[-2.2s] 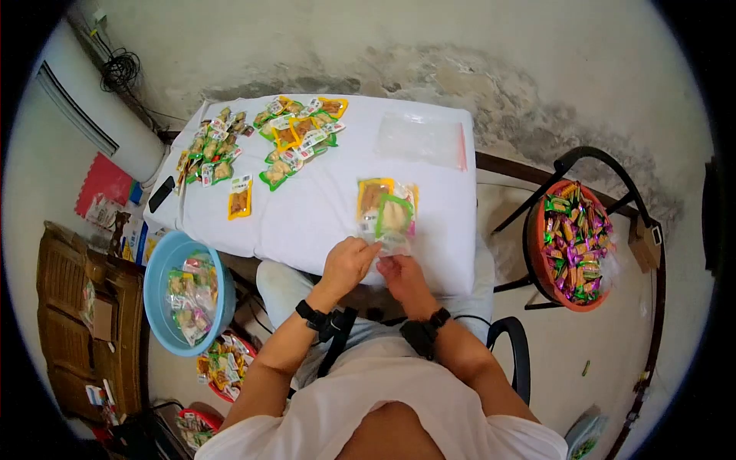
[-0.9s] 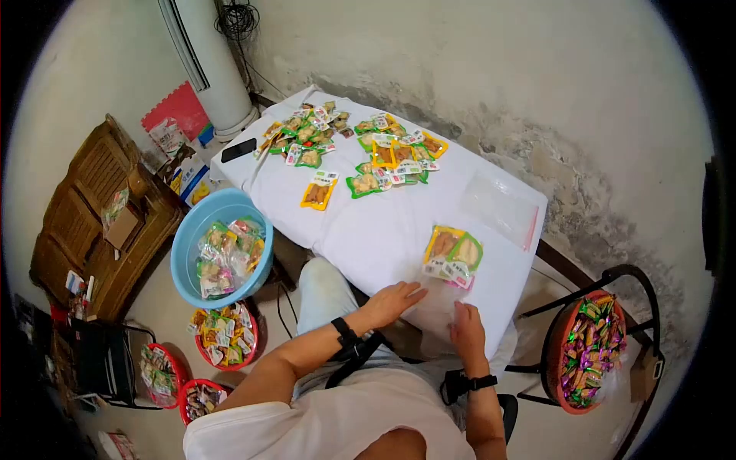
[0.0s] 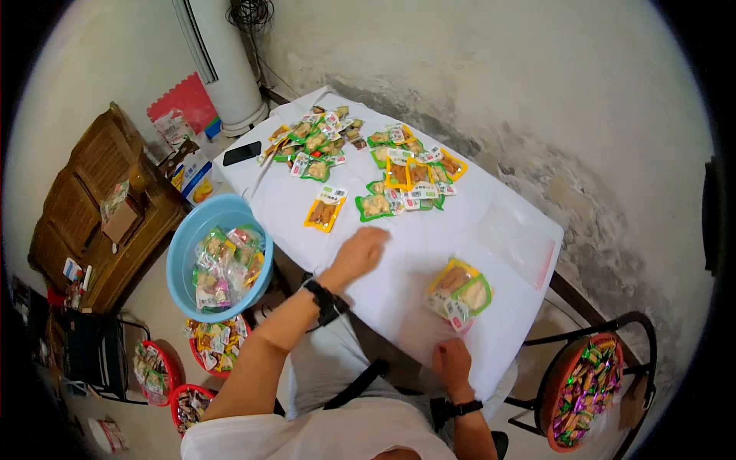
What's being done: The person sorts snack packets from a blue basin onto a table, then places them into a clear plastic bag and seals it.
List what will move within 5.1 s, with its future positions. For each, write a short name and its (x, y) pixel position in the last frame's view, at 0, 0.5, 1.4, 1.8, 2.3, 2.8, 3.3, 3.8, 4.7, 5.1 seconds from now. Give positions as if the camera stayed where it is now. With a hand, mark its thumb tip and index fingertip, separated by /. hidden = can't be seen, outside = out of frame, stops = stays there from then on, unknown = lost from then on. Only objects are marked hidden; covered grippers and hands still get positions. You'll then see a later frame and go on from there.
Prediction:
clear zip bag of assorted snacks: (453, 300) (456, 312) (455, 301) (458, 304) (451, 307) (450, 309) (450, 311) (477, 308) (455, 334) (458, 337)
small red and silver snack packet: (359, 143) (358, 132) (362, 201) (428, 346) (433, 319) (432, 330) (432, 338) (479, 314) hidden hidden
left hand: (379, 245)/(387, 235) (360, 147)/(362, 130) (353, 198)/(354, 186) (414, 336)/(422, 327) (423, 331)/(413, 300) (417, 335)/(423, 311) (394, 334)/(410, 314) (439, 281)/(442, 277) (438, 295)/(439, 291) (450, 302)/(453, 297)
right hand: (439, 346)/(442, 345) (441, 359)/(443, 353) (438, 345)/(442, 346) (450, 336)/(452, 332) (438, 349)/(442, 344) (435, 359)/(444, 343) (438, 359)/(438, 350) (526, 311)/(526, 305) (461, 312)/(464, 308) (466, 310)/(469, 309)

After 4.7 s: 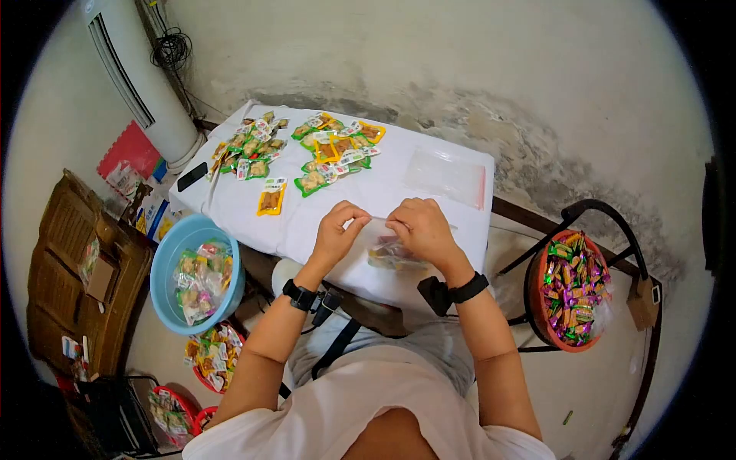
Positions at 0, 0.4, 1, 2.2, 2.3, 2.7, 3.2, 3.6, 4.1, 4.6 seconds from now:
clear zip bag of assorted snacks: (394, 245) (398, 246) (401, 245) (414, 245) (414, 245) (417, 248) (414, 249) (407, 248) (381, 255) (234, 279)
left hand: (368, 216)/(368, 214) (380, 219)/(381, 214) (394, 217)/(393, 214) (398, 219)/(393, 218) (404, 221)/(401, 216) (440, 227)/(437, 221) (431, 221)/(430, 218) (413, 218)/(412, 216) (386, 228)/(387, 222) (239, 243)/(236, 240)
right hand: (391, 224)/(393, 220) (393, 219)/(397, 219) (411, 219)/(416, 218) (447, 222)/(448, 220) (446, 223)/(448, 221) (448, 224)/(449, 221) (444, 223)/(446, 220) (440, 223)/(442, 221) (444, 222)/(445, 220) (385, 233)/(388, 233)

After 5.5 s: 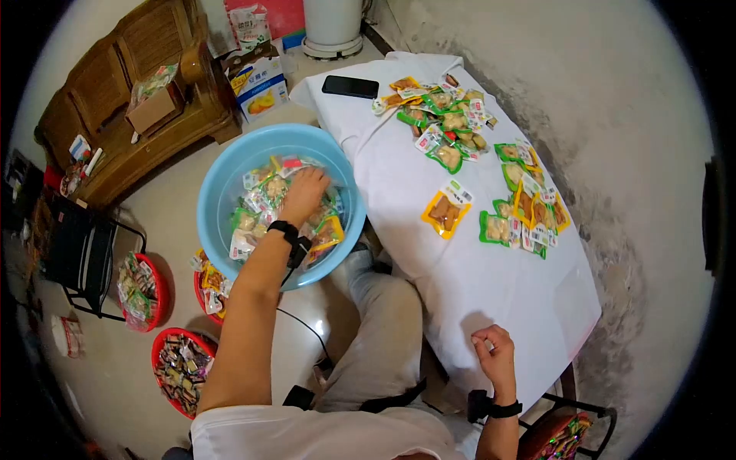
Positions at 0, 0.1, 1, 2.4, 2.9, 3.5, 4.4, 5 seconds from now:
clear zip bag of assorted snacks: (283, 195) (284, 193) (302, 208) stops
clear zip bag with red seal: (563, 310) (563, 310) (563, 310) (530, 353) (522, 356) (497, 343) (525, 344) (521, 339)
left hand: (323, 186)/(323, 183) (335, 185)/(337, 181) (380, 201)/(384, 191) (534, 359)/(557, 328) (539, 353)/(550, 335) (518, 359)/(532, 341) (513, 381)/(522, 378) (504, 357)/(505, 356)
right hand: (474, 338)/(476, 336) (471, 336)/(472, 335) (557, 348)/(568, 341) (573, 365)/(572, 364) (558, 365)/(552, 366) (523, 387)/(525, 377) (513, 387)/(518, 384) (508, 369)/(508, 369)

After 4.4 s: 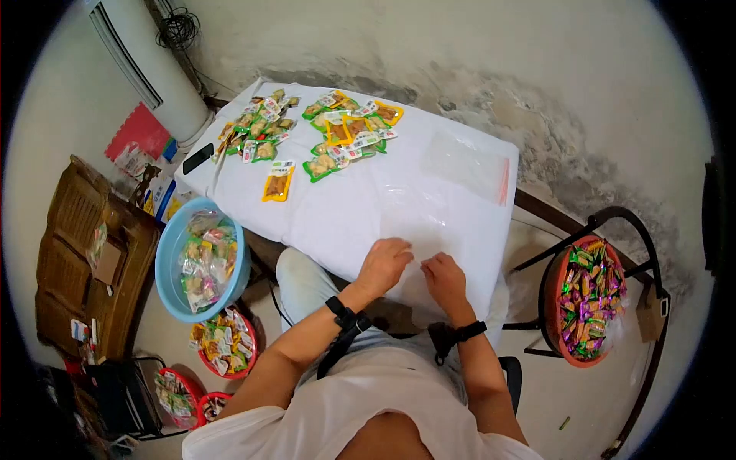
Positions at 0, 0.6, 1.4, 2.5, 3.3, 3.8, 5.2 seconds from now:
clear zip bag with red seal: (414, 224) (413, 224) (411, 221) (408, 226) (420, 216) (429, 209) (421, 217)
left hand: (406, 259)/(409, 250) (388, 246)/(394, 245) (386, 248)/(390, 249) (379, 252)/(381, 255) (416, 249)/(421, 217) (428, 246)/(430, 215) (327, 172)/(318, 158)
right hand: (425, 266)/(427, 260) (399, 254)/(403, 254) (394, 252)/(397, 255) (417, 238)/(421, 236) (403, 259)/(405, 255) (428, 246)/(429, 243) (423, 253)/(424, 249)

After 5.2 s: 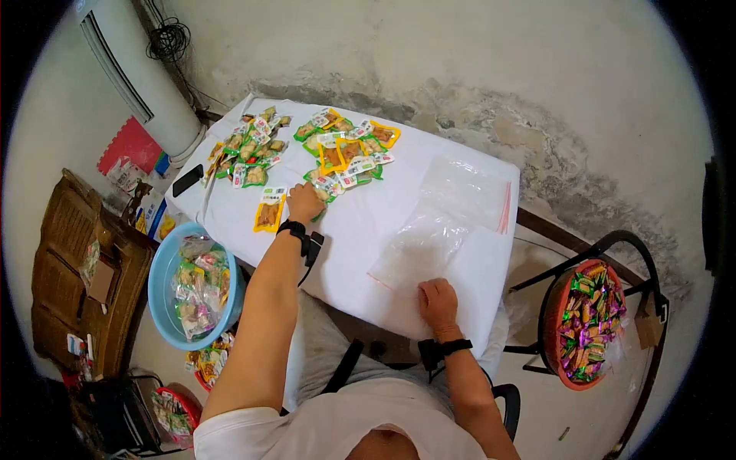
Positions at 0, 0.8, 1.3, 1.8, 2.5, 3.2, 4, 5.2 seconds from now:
clear zip bag with red seal: (420, 250) (421, 256) (433, 268) (431, 267) (414, 264) (403, 264) (385, 257) (388, 260)
green snack packet: (317, 198) (378, 298) (394, 291) (395, 276) (422, 249) (396, 246) (386, 234) (389, 233)
yellow snack packet: (269, 210) (269, 210) (269, 210) (269, 210) (269, 210) (269, 210) (269, 210) (334, 265)
left hand: (321, 200)/(311, 184) (366, 292)/(373, 287) (378, 287)/(383, 286) (377, 289)/(380, 285) (418, 265)/(426, 255) (402, 279)/(404, 262) (331, 284)/(336, 279) (320, 254)/(305, 229)
right hand: (422, 288)/(423, 284) (415, 285)/(418, 283) (415, 297)/(417, 290) (410, 303)/(411, 294) (402, 306)/(399, 301) (405, 300)/(405, 295) (388, 289)/(389, 287) (385, 297)/(390, 293)

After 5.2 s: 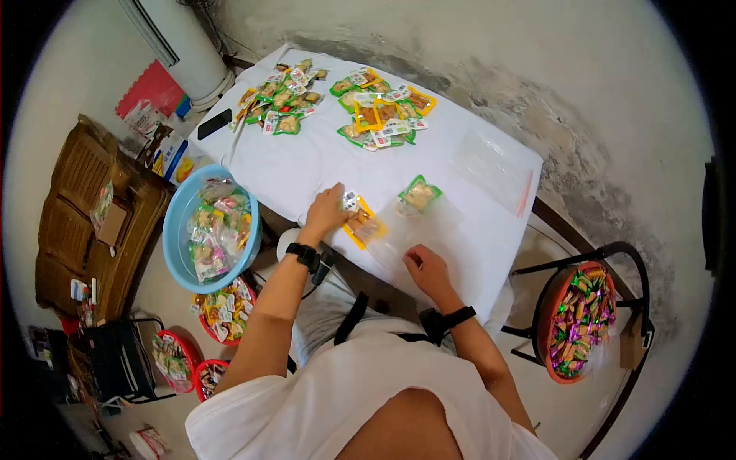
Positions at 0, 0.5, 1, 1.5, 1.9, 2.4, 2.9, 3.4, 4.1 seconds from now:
clear zip bag with red seal: (414, 222) (402, 227) (410, 229) (412, 224) (416, 222) (403, 228) (421, 204) (414, 203) (424, 213)
yellow snack packet: (360, 220) (319, 226) (367, 254) (423, 226) (436, 222) (425, 230) (437, 208) (434, 209) (440, 216)
left hand: (347, 207)/(335, 182) (307, 221)/(310, 220) (353, 256)/(357, 249) (408, 234)/(412, 229) (425, 220)/(431, 225) (406, 241)/(401, 227) (420, 210)/(422, 200) (290, 158)/(291, 154) (252, 114)/(243, 92)
right hand: (406, 257)/(410, 254) (409, 252)/(412, 251) (405, 255)/(409, 251) (402, 260)/(405, 256) (401, 263)/(404, 260) (410, 256)/(412, 255) (420, 228)/(421, 226) (405, 243)/(410, 242) (404, 260)/(410, 254)

